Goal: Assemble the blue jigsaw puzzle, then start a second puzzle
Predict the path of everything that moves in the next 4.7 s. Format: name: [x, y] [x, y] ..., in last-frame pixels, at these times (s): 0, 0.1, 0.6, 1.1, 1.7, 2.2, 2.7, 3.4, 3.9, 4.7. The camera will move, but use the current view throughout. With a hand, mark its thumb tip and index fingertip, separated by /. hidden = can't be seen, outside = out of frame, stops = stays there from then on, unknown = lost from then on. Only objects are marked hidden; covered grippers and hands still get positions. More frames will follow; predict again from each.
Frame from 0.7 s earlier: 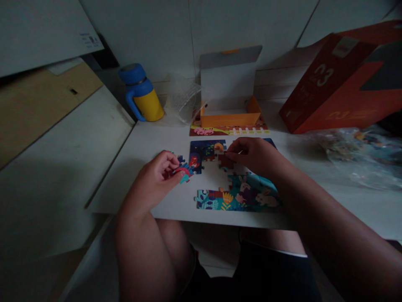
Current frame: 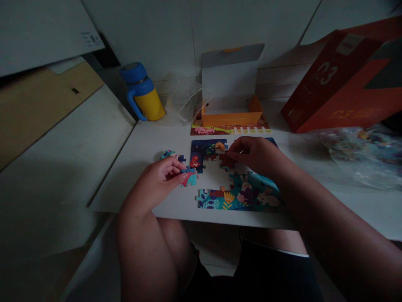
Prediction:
reddish-brown puzzle piece: [227, 160] [227, 160] [227, 160] [227, 160] [227, 160] [227, 160] [227, 160] [252, 133] [231, 151] [228, 166]
left hand: [189, 175]/[185, 172] [189, 176]/[188, 173] [191, 174]/[194, 175] [196, 189]/[194, 175] [196, 188]/[195, 176] [196, 187]/[196, 176] [192, 181]/[196, 173] stops
right hand: [228, 155]/[230, 155] [227, 155]/[230, 155] [228, 154]/[230, 155] [227, 154]/[230, 156] [226, 154]/[229, 156] [227, 154]/[230, 156] [227, 155]/[229, 156] [256, 127]/[257, 127] [235, 145]/[234, 145] [229, 156]/[225, 154]

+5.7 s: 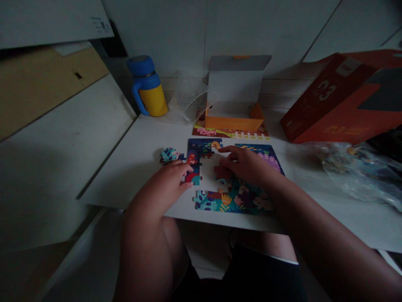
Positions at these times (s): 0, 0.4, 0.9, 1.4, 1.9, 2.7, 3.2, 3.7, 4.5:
reddish-brown puzzle piece: [222, 172] [212, 173] [205, 180] [205, 180] [205, 181] [206, 178] [206, 178] [205, 181] [205, 182]
left hand: [189, 182]/[194, 174] [188, 181]/[194, 173] [186, 180]/[193, 172] [186, 180]/[193, 172] [185, 180]/[192, 172] [191, 178]/[194, 169] [189, 174]/[200, 174] [187, 176]/[199, 177] [188, 181]/[195, 176]
right hand: [222, 161]/[217, 153] [215, 168]/[209, 167] [208, 175]/[200, 176] [205, 185]/[200, 173] [207, 192]/[203, 183] [212, 190]/[205, 178] [210, 180]/[208, 176] [209, 181]/[207, 179] [209, 182]/[206, 181]

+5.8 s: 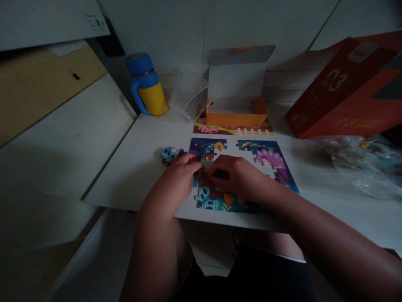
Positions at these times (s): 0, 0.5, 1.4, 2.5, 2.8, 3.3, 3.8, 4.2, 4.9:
left hand: [191, 171]/[204, 170] [189, 185]/[196, 172] [190, 185]/[196, 180] [200, 202]/[196, 179] [199, 203]/[196, 181] [199, 202]/[197, 190] [193, 198]/[199, 182] [190, 184]/[197, 179] [180, 168]/[182, 165]
right hand: [213, 179]/[209, 179] [210, 185]/[206, 182] [210, 192]/[206, 184] [211, 191]/[205, 185] [211, 191]/[204, 186] [211, 189]/[201, 187] [211, 207]/[202, 187] [206, 208]/[201, 187] [206, 208]/[199, 187]

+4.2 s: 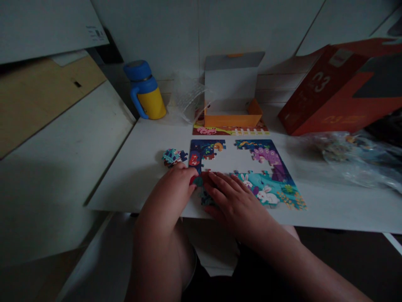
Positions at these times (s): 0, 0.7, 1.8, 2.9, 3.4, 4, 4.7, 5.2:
teal leaf-pattern corner puzzle piece: [171, 155] [171, 153] [179, 183] [195, 193] stops
left hand: [193, 184]/[199, 179] [183, 168]/[184, 166] [177, 190]/[175, 177] [198, 201]/[200, 195] [197, 202]/[199, 193] [199, 193]/[200, 192] [170, 162]/[164, 158] [171, 160]/[167, 152]
right hand: [209, 205]/[203, 186] [209, 206]/[202, 186] [213, 199]/[210, 186] [214, 199]/[213, 191] stops

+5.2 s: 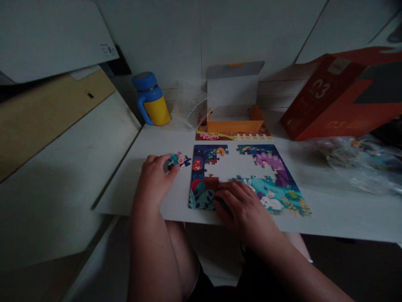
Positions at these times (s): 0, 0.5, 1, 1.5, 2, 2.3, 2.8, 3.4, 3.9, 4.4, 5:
teal and pink puzzle piece: [176, 159] [182, 157] [254, 164] [268, 166] [268, 172] [268, 172] [270, 157] [271, 158] [268, 170] stops
left hand: [175, 165]/[171, 158] [184, 162]/[179, 155] [249, 187]/[247, 163] [261, 224]/[266, 203] [256, 220]/[264, 201] stops
right hand: [218, 203]/[215, 199] [221, 201]/[216, 192] [261, 163]/[254, 162] [269, 162]/[270, 161] [268, 166]/[264, 164] [270, 165]/[270, 166] [277, 161]/[273, 153] [280, 155]/[277, 151] [269, 164]/[264, 161] [268, 166]/[262, 163] [268, 167]/[261, 163]

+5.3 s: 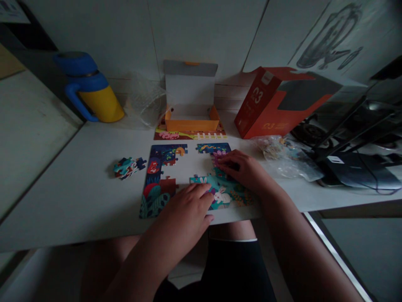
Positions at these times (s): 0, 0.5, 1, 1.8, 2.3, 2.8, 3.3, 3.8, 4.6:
teal puzzle piece with white markings: [124, 166] [124, 166] [124, 166] [124, 166] [123, 166] [126, 162] [193, 166] [204, 158] [207, 166]
left hand: [209, 215]/[216, 198] [208, 215]/[216, 200] [209, 215]/[216, 200] [200, 202]/[202, 196] [125, 174]/[114, 172] [127, 172]/[117, 168] [191, 174]/[184, 166] [199, 178]/[194, 175] [198, 185]/[198, 186]
right hand: [220, 167]/[216, 164] [220, 167]/[214, 164] [220, 170]/[214, 165] [237, 165]/[228, 169] [235, 164]/[228, 169] [234, 163]/[228, 166] [211, 159]/[207, 151] [205, 149]/[203, 151] [206, 161]/[201, 164]

